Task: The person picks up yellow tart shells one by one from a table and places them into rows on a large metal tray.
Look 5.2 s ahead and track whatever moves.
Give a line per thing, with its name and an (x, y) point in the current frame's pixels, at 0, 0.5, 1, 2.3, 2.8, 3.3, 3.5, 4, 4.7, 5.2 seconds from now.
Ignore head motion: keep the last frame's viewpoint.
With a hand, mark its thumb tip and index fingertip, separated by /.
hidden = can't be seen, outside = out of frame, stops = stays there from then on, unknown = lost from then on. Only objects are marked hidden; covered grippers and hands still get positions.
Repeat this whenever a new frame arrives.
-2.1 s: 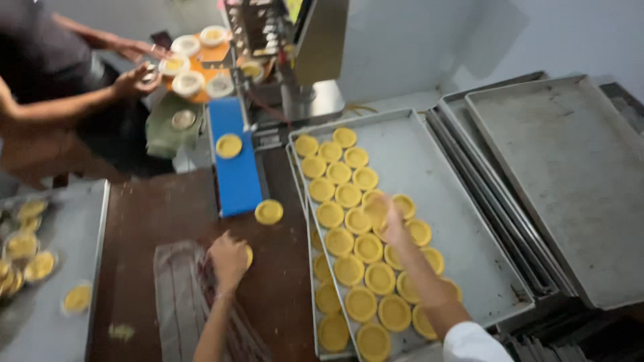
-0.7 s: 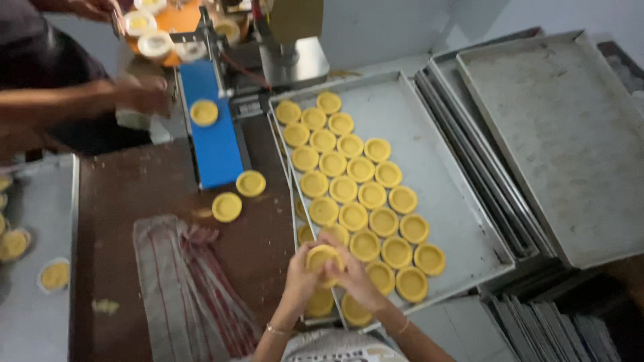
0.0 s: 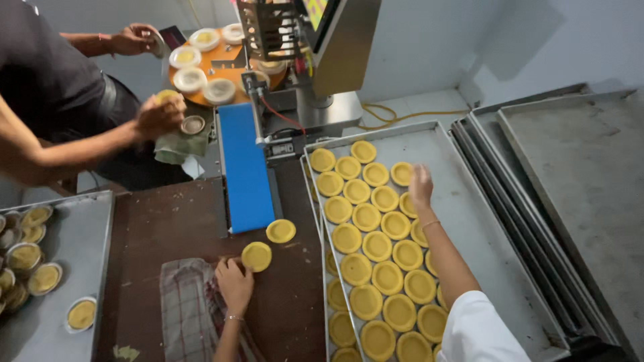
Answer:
yellow tart shell: (257, 256) (297, 303) outside (391, 160) stops
yellow tart shell: (281, 231) (281, 231) (281, 231) (282, 231) (336, 337) (367, 361) outside outside (515, 337) (507, 351)
yellow tart shell: hidden hidden (242, 256) (242, 256) (242, 256) (242, 256) (242, 256) (242, 256) (240, 251) (281, 304)
left hand: (253, 269)/(236, 262) (304, 302)/(308, 291) outside/(372, 339) (286, 243)/(272, 244) (345, 340)/(342, 321) outside/(374, 337) outside/(387, 339) outside/(391, 342) (242, 253)/(221, 260) (280, 307)/(282, 299)
right hand: (413, 166)/(418, 163) (311, 350)/(316, 299) outside/(364, 307) (363, 210)/(370, 190) (324, 360)/(345, 303) outside/(370, 321) outside/(374, 320) (378, 358)/(380, 321) (501, 351)/(509, 341) outside/(402, 340)

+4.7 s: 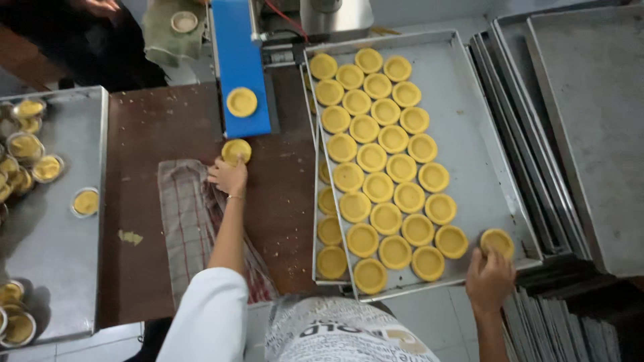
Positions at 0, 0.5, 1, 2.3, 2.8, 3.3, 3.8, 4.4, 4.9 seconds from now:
yellow tart shell: (496, 243) (483, 250) stops
yellow tart shell: (236, 152) (274, 198) (324, 251) (453, 208) (477, 212) (472, 216) stops
yellow tart shell: (241, 102) (241, 102) (241, 102) (269, 163) (263, 170) (389, 268) (382, 278) (484, 175) (463, 185)
yellow tart shell: hidden hidden hidden (280, 76) (280, 76) (280, 76) (280, 76) (261, 154) (298, 187)
left hand: (240, 156)/(219, 162) (274, 203)/(276, 198) (345, 257)/(333, 233) (274, 167)/(259, 162) (258, 173)/(245, 168) (376, 256)/(371, 221) (378, 274)/(376, 243) (255, 165)/(226, 160) (291, 197)/(291, 185)
right hand: (481, 256)/(490, 249) (365, 254)/(386, 231) (322, 267)/(329, 210) (464, 202)/(453, 199) (440, 228)/(457, 215) (367, 272)/(391, 212) (364, 252)/(362, 222) (464, 185)/(477, 174) (355, 248)/(369, 218)

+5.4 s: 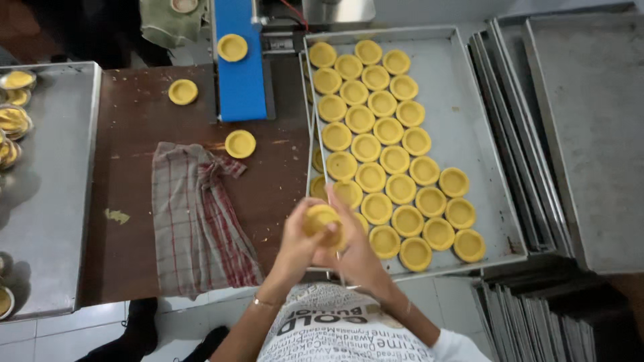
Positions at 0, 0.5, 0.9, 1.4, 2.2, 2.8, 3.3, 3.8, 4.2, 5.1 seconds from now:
yellow tart shell: (323, 223) (367, 219) (458, 138) (439, 148) stops
yellow tart shell: (240, 144) (240, 144) (245, 138) (309, 184) (347, 229) (443, 107) (426, 122) stops
yellow tart shell: (232, 47) (232, 47) (232, 47) (232, 47) (232, 47) (257, 139) (283, 189) (282, 256) (316, 232) (424, 68)
left hand: (345, 243)/(340, 218) (351, 220)/(336, 199) (243, 153)/(217, 143) (308, 198)/(303, 188) (353, 243)/(347, 217) (255, 161)/(237, 153) (303, 200)/(302, 189) (326, 251)/(319, 225) (328, 236)/(325, 223) (196, 98)/(173, 94)
right hand: (316, 258)/(338, 188) (354, 216)/(353, 193) (469, 135)/(479, 129) (335, 231)/(353, 195) (341, 205)/(328, 207) (436, 119)/(451, 110) (290, 229)/(306, 179) (300, 231)/(302, 199) (313, 220)/(308, 209) (418, 104)/(430, 106)

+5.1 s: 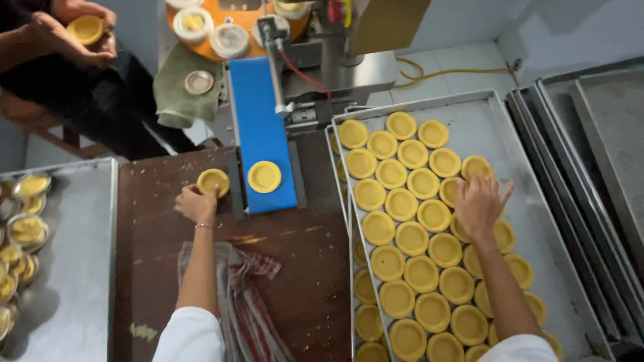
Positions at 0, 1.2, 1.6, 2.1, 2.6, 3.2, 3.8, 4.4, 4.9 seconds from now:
yellow tart shell: (476, 169) (471, 184) stops
yellow tart shell: (212, 183) outside outside (450, 182) (464, 140) (456, 141) stops
yellow tart shell: (264, 177) (264, 177) (264, 177) (264, 177) (267, 217) (301, 303) outside (382, 355) (455, 107)
yellow tart shell: hidden hidden hidden (249, 167) (249, 167) (249, 167) (249, 167) (249, 167) (270, 231)
left hand: (217, 188)/(194, 188) outside outside/(362, 352) (322, 277)/(302, 257) (271, 228)/(248, 235) (304, 325)/(301, 306) outside (374, 348)/(366, 339) (267, 232)/(243, 243)
right hand: (457, 183)/(470, 182) outside/(307, 352) outside/(327, 335) (449, 172)/(442, 161) (451, 148)/(458, 141) outside/(319, 318) outside outside/(368, 331) (492, 89)/(476, 90)

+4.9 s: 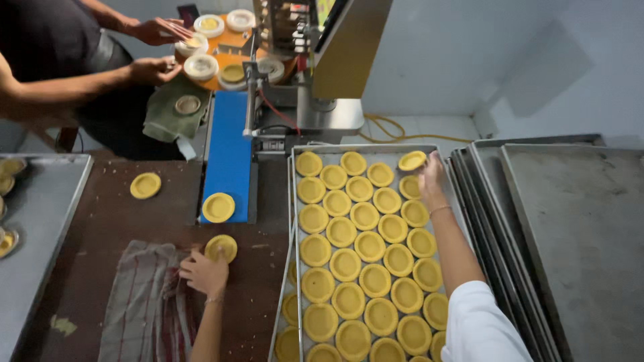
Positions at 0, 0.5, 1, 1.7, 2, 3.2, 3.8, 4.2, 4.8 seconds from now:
yellow tart shell: (412, 161) (409, 163) (397, 163) stops
yellow tart shell: (221, 248) (212, 272) outside outside outside outside outside stops
yellow tart shell: (218, 207) (218, 207) (218, 207) (218, 207) (218, 207) (216, 267) (209, 322) outside outside
left hand: (222, 251)/(196, 259) (212, 271)/(197, 271) outside/(223, 353) outside outside (196, 252)/(180, 253) (220, 297)/(219, 292) outside outside
right hand: (438, 147)/(427, 147) (388, 184)/(400, 174) (276, 321)/(274, 287) outside outside outside/(492, 357) outside/(325, 360) outside outside

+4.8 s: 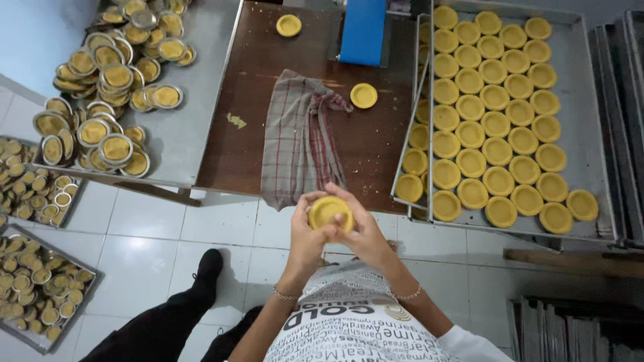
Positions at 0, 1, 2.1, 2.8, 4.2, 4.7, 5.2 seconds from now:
yellow tart shell: (330, 215) (587, 180) (583, 180) (583, 180) (583, 180) hidden hidden
yellow tart shell: (363, 96) (363, 96) (341, 142) (351, 217) (555, 155) (567, 146) (569, 148)
left hand: (353, 231)/(339, 206) (411, 165)/(397, 156) (335, 148)/(326, 142) (365, 228)/(358, 212) (418, 175)/(410, 162) (366, 134)/(354, 129) (352, 98)/(332, 92)
right hand: (323, 237)/(329, 189) (603, 166)/(597, 167) (515, 171)/(516, 163) (348, 229)/(351, 193) (579, 149)/(572, 151) (548, 159)/(558, 161) (535, 175)/(541, 166)

